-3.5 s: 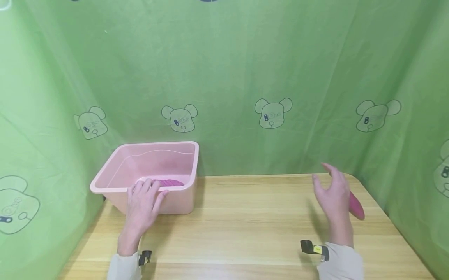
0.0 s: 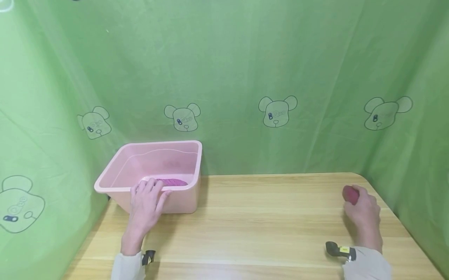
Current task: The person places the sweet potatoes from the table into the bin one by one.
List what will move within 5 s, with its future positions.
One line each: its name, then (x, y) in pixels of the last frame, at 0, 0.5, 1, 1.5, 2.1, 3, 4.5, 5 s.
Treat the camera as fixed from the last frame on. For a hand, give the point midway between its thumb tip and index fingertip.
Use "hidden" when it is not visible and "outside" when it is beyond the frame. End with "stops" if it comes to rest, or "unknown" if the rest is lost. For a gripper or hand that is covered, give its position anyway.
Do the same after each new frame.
purple-red sweet potato: (352, 196) (353, 196) (353, 196) (357, 195) (362, 193) (357, 189) (349, 183) (344, 181)
right hand: (362, 193) (364, 193) (365, 192) (367, 193) (369, 194) (365, 188) (356, 183) (351, 181)

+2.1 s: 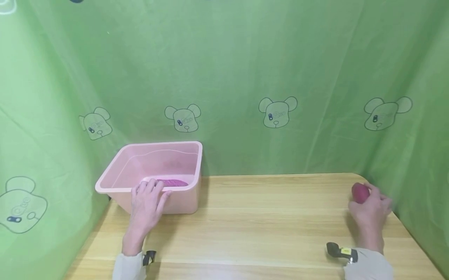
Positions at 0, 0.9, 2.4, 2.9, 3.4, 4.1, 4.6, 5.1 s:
purple-red sweet potato: (361, 194) (356, 191) (347, 184) (341, 182) (337, 181) (330, 179) (323, 177) (320, 176)
right hand: (369, 194) (365, 189) (356, 183) (351, 181) (347, 179) (340, 177) (332, 175) (330, 174)

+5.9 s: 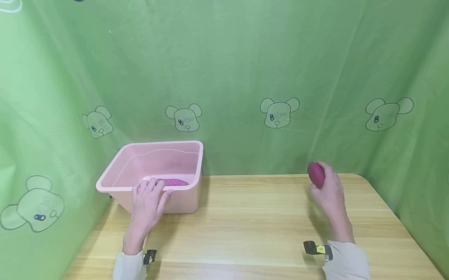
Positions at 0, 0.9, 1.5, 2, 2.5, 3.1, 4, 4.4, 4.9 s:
purple-red sweet potato: (316, 176) (308, 175) (299, 175) (295, 175) (290, 175) (287, 174) (285, 173) stops
right hand: (326, 173) (317, 172) (308, 172) (304, 172) (300, 172) (297, 171) (293, 170) stops

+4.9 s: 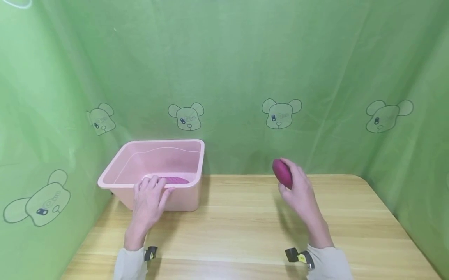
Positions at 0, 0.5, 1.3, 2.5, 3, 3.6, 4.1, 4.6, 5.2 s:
purple-red sweet potato: (283, 174) (279, 174) (272, 173) (262, 169) (258, 168) (252, 167) (245, 166) (240, 167) (231, 167)
right hand: (291, 171) (288, 171) (281, 171) (271, 167) (267, 165) (261, 165) (254, 164) (248, 165) (240, 166)

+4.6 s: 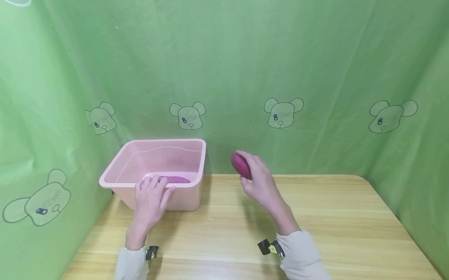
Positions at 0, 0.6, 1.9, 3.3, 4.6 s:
purple-red sweet potato: (242, 166) (233, 167) (221, 165) (200, 160) (187, 160)
right hand: (250, 165) (242, 166) (230, 164) (211, 159) (196, 158)

